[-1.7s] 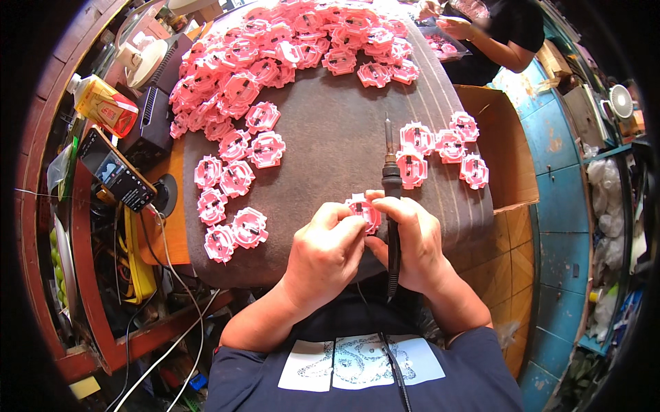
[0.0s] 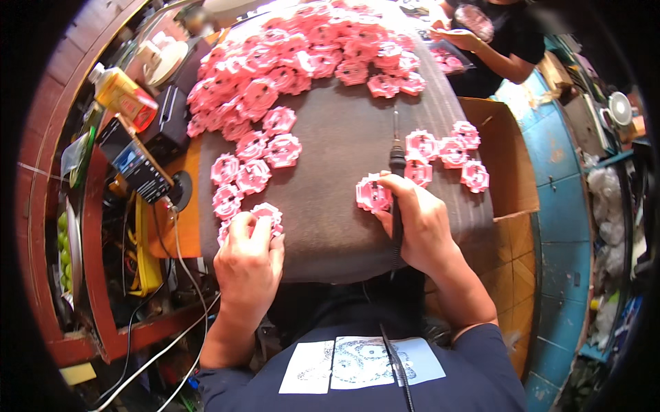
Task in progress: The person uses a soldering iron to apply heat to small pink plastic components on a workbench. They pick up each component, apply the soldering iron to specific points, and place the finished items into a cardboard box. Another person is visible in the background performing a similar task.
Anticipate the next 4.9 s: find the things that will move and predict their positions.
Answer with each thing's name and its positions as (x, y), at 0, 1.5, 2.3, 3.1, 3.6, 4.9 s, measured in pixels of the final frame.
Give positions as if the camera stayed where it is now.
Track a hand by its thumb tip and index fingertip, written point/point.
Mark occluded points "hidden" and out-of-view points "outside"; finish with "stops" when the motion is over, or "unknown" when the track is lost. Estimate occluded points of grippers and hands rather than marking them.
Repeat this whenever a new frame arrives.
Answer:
black soldering iron: (397, 180) (390, 194) (388, 210) (384, 210) (402, 210) (407, 261)
pink plastic component: (373, 194) (410, 168) stops
pink plastic component: (265, 220) (358, 211) stops
left hand: (276, 238)/(269, 219) (355, 238)/(353, 221) (357, 224)/(363, 214) (356, 221)/(363, 212) (353, 224)/(357, 214) (351, 223)/(358, 214)
right hand: (382, 211)/(382, 178) (379, 224)/(374, 203) (365, 250)/(366, 229) (364, 247)/(364, 222) (378, 262)/(396, 220) (412, 283)/(409, 261)

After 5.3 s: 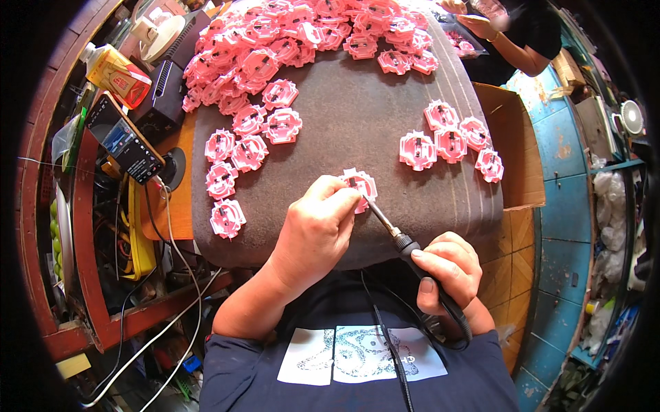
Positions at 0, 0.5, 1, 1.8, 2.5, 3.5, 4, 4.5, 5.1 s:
black soldering iron: (411, 252) (427, 228) (417, 227) (412, 252) (420, 238) (383, 172) (383, 171) (389, 171) (444, 165)
pink plastic component: (359, 190) (357, 190) (358, 189) (358, 189) (358, 190) (357, 188) (357, 188) (352, 191) (389, 161)
pink plastic component: (227, 218) (227, 218) (227, 218) (227, 218) (227, 218) (227, 218) (227, 218) (227, 218) (325, 203)
left hand: (351, 208)/(359, 199) (350, 208)/(356, 198) (348, 209)/(358, 196) (351, 209)/(357, 199) (350, 208)/(356, 198) (355, 210)/(361, 198) (360, 208)/(365, 197) (288, 235)/(279, 224) (322, 229)/(323, 208)
right hand: (416, 274)/(414, 252) (418, 261)/(433, 232) (407, 262)/(422, 233) (415, 273)/(419, 253) (417, 266)/(428, 242) (361, 218)/(367, 176) (366, 213)/(368, 175) (365, 209)/(373, 173) (407, 194)/(428, 166)

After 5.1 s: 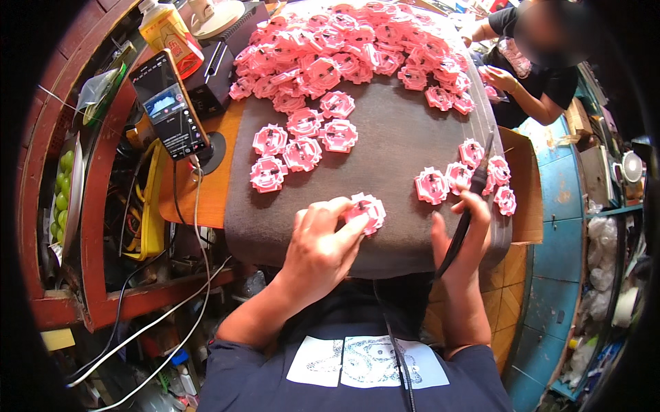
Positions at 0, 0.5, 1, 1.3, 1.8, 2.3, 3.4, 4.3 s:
black soldering iron: (473, 196) (419, 207) (424, 202) (436, 207) (416, 213) (444, 238) (428, 275) (428, 274)
pink plastic component: (364, 214) (391, 208) stops
left hand: (357, 239)/(365, 219) (381, 229)/(388, 212) (387, 232)/(396, 215) (387, 227)/(393, 215) (386, 227)/(388, 217) stops
right hand: (436, 217)/(461, 194) (398, 232)/(406, 221) (398, 230)/(410, 212) (401, 233)/(420, 221) (389, 242)/(400, 224) (427, 292)/(450, 243) (428, 299)/(435, 275) (429, 297)/(434, 272)

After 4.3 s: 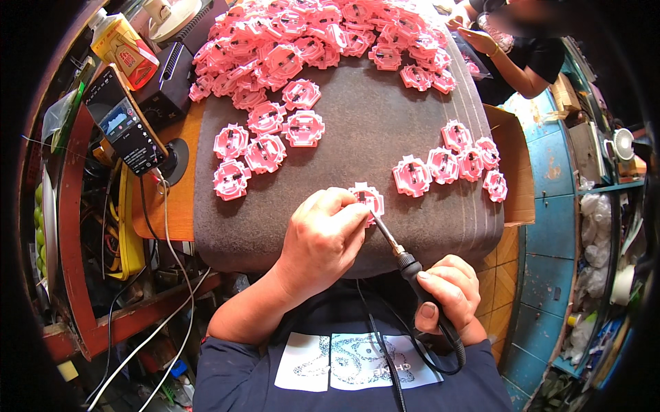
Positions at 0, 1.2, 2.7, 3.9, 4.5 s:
black soldering iron: (414, 274) (408, 189) (403, 178) (396, 200) (392, 194)
pink plastic component: (365, 203) (366, 203) (372, 193) (389, 175) (389, 175)
pink plastic component: (303, 128) (303, 128) (304, 126) (355, 213) (351, 209)
left hand: (362, 223)/(365, 214) (365, 223)/(367, 212) (309, 148)/(305, 136) (335, 237)/(349, 213) (354, 231)/(357, 217)
right hand: (416, 298)/(419, 273) (371, 232)/(388, 198) (374, 213)/(385, 178) (367, 242)/(369, 221) (365, 235)/(371, 207)

